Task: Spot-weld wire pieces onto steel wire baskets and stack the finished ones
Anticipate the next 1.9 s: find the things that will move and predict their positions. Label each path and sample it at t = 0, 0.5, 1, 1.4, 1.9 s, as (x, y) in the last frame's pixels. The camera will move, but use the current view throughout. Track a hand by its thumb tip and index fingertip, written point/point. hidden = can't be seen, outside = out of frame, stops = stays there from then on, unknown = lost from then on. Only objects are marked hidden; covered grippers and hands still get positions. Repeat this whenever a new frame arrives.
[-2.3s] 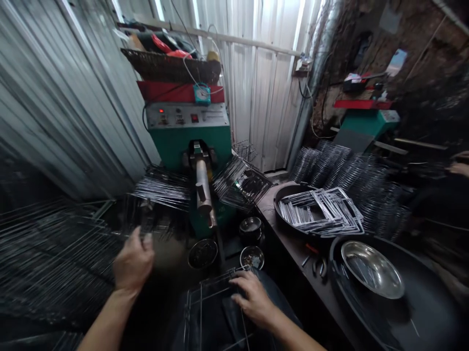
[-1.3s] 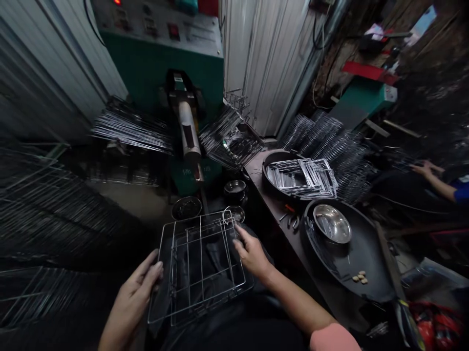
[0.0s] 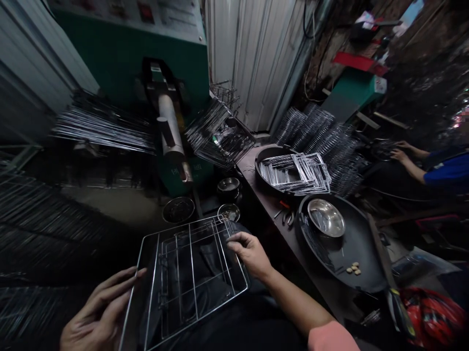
U-shaped wire frame: (187, 281) (199, 277) stops
right hand: (227, 242)/(224, 242) (227, 241)/(223, 228) (230, 243)/(227, 230) (228, 246)/(228, 233) (228, 247)/(227, 237)

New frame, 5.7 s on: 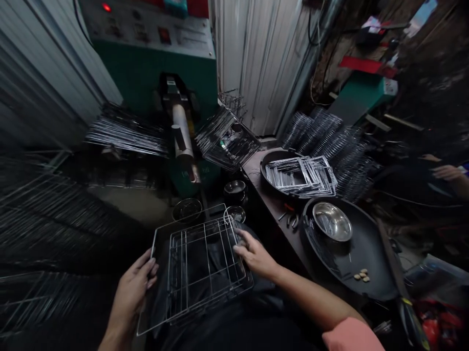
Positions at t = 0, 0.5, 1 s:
U-shaped wire frame: (192, 265) (208, 267) (207, 271)
right hand: (232, 248)/(229, 235) (242, 250)/(236, 236) (245, 255)/(239, 241)

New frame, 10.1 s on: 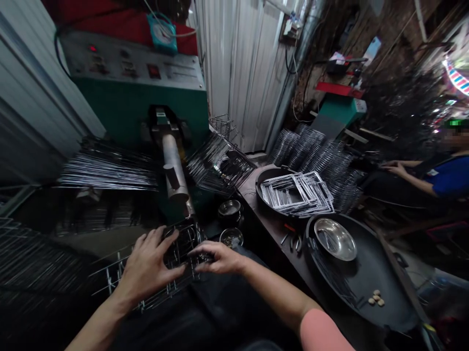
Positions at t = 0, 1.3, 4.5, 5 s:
steel wire basket: (158, 268) (161, 262) hidden (195, 254)
bunch of short wire pieces: (202, 256) (193, 239) (267, 277) (200, 256)
left hand: (181, 260)/(177, 234) (179, 243)/(176, 221) unknown
right hand: (193, 269)/(186, 260) (188, 244)/(185, 243) (269, 273)/(264, 272) (208, 261)/(202, 257)

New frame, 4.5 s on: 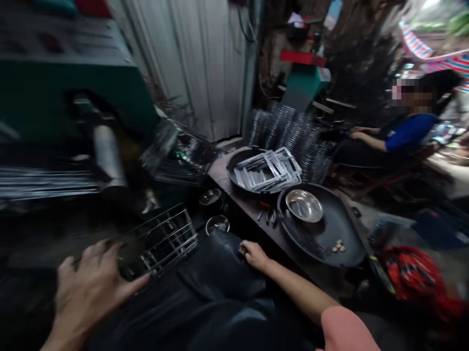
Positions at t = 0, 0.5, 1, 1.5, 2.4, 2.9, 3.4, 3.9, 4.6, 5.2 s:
steel wire basket: hidden (155, 244) (153, 242) (155, 235) (146, 228) (146, 223) (156, 227) (144, 239) (123, 264) (114, 273)
bunch of short wire pieces: (243, 251) (163, 245) (157, 242) (159, 235) (145, 217) (153, 202) (222, 243) (230, 232) (156, 236) (161, 245)
right hand: (244, 247)/(239, 247) (172, 249)/(165, 246) (166, 250)/(163, 250) (164, 242)/(161, 244) (152, 224)/(148, 224) (157, 205)/(154, 205) (215, 241)/(216, 241) (225, 232)/(225, 231) (155, 253)/(153, 243) (156, 257)/(146, 252)

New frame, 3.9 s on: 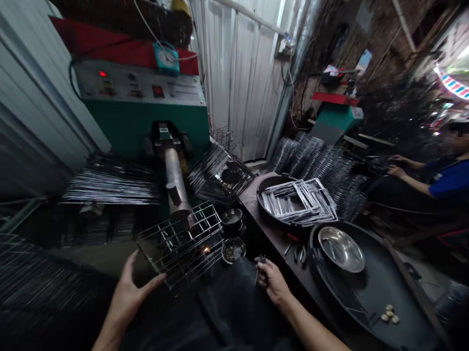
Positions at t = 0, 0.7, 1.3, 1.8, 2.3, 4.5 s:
steel wire basket: (183, 259) (165, 284) (154, 291) (158, 276) (160, 273) hidden
bunch of short wire pieces: (259, 267) (196, 259) (196, 268) (192, 261) (192, 248) hidden
right hand: (255, 266)/(254, 264) (193, 278)/(194, 267) (190, 281)/(183, 273) (188, 266)/(182, 264) (190, 254)/(184, 253) (327, 249)/(332, 248)

